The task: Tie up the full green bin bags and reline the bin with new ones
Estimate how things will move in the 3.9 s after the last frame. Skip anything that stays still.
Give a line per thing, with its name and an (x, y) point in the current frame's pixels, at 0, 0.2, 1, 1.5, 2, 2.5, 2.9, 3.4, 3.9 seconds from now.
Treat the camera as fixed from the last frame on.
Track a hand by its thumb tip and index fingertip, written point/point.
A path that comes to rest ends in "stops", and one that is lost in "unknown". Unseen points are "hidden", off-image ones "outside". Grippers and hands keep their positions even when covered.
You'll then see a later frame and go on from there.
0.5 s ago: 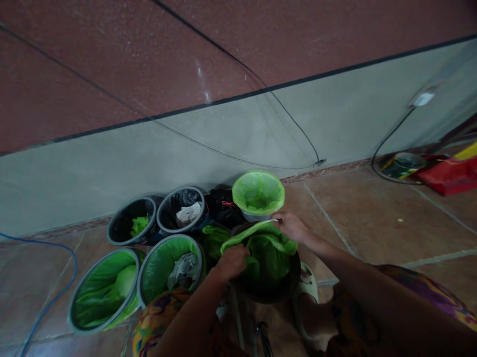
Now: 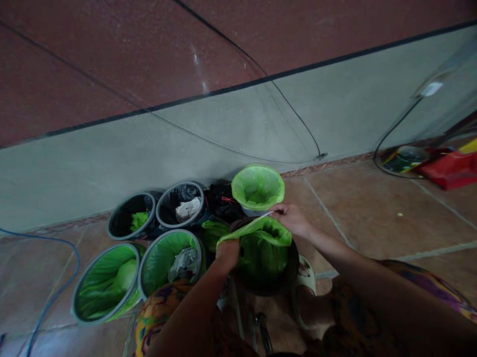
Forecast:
green bin bag with white drawstring: (262, 249) (263, 249) (265, 248) (266, 246) (265, 250) (276, 254) (275, 249) (276, 246) (265, 242)
left hand: (235, 249)/(238, 243) (235, 250)/(237, 253) (250, 245)/(254, 240) (247, 244)/(255, 248) (236, 213)/(235, 214) (267, 286)/(266, 272) (261, 281)/(280, 269) (281, 283)/(275, 288) (247, 212)/(249, 223)
right hand: (271, 214)/(267, 215) (272, 215)/(267, 215) (271, 218)/(268, 222) (269, 218)/(268, 223) (268, 205)/(268, 211) (269, 210)/(270, 217) (272, 205)/(272, 212) (268, 206)/(273, 214) (280, 193)/(278, 200)

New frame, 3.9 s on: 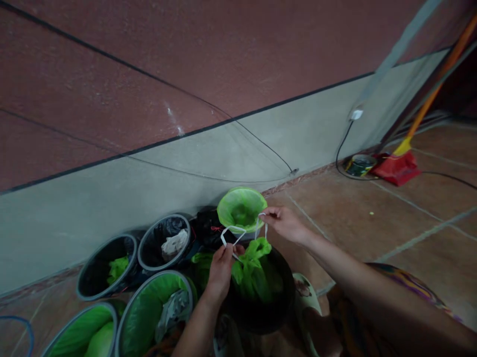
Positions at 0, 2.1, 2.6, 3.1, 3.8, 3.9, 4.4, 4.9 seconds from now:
green bin bag with white drawstring: (254, 270) (255, 279) (258, 284) (260, 283) (255, 284) (256, 284) stops
left hand: (232, 241)/(236, 251) (239, 257)/(247, 256) (236, 258)/(242, 255) (237, 253)/(238, 259) (235, 245)/(234, 258) (241, 249)/(240, 256) (247, 252)/(246, 260) (245, 253)/(245, 259)
right hand: (259, 216)/(259, 223) (255, 252)/(250, 254) (244, 257)/(240, 262) unknown

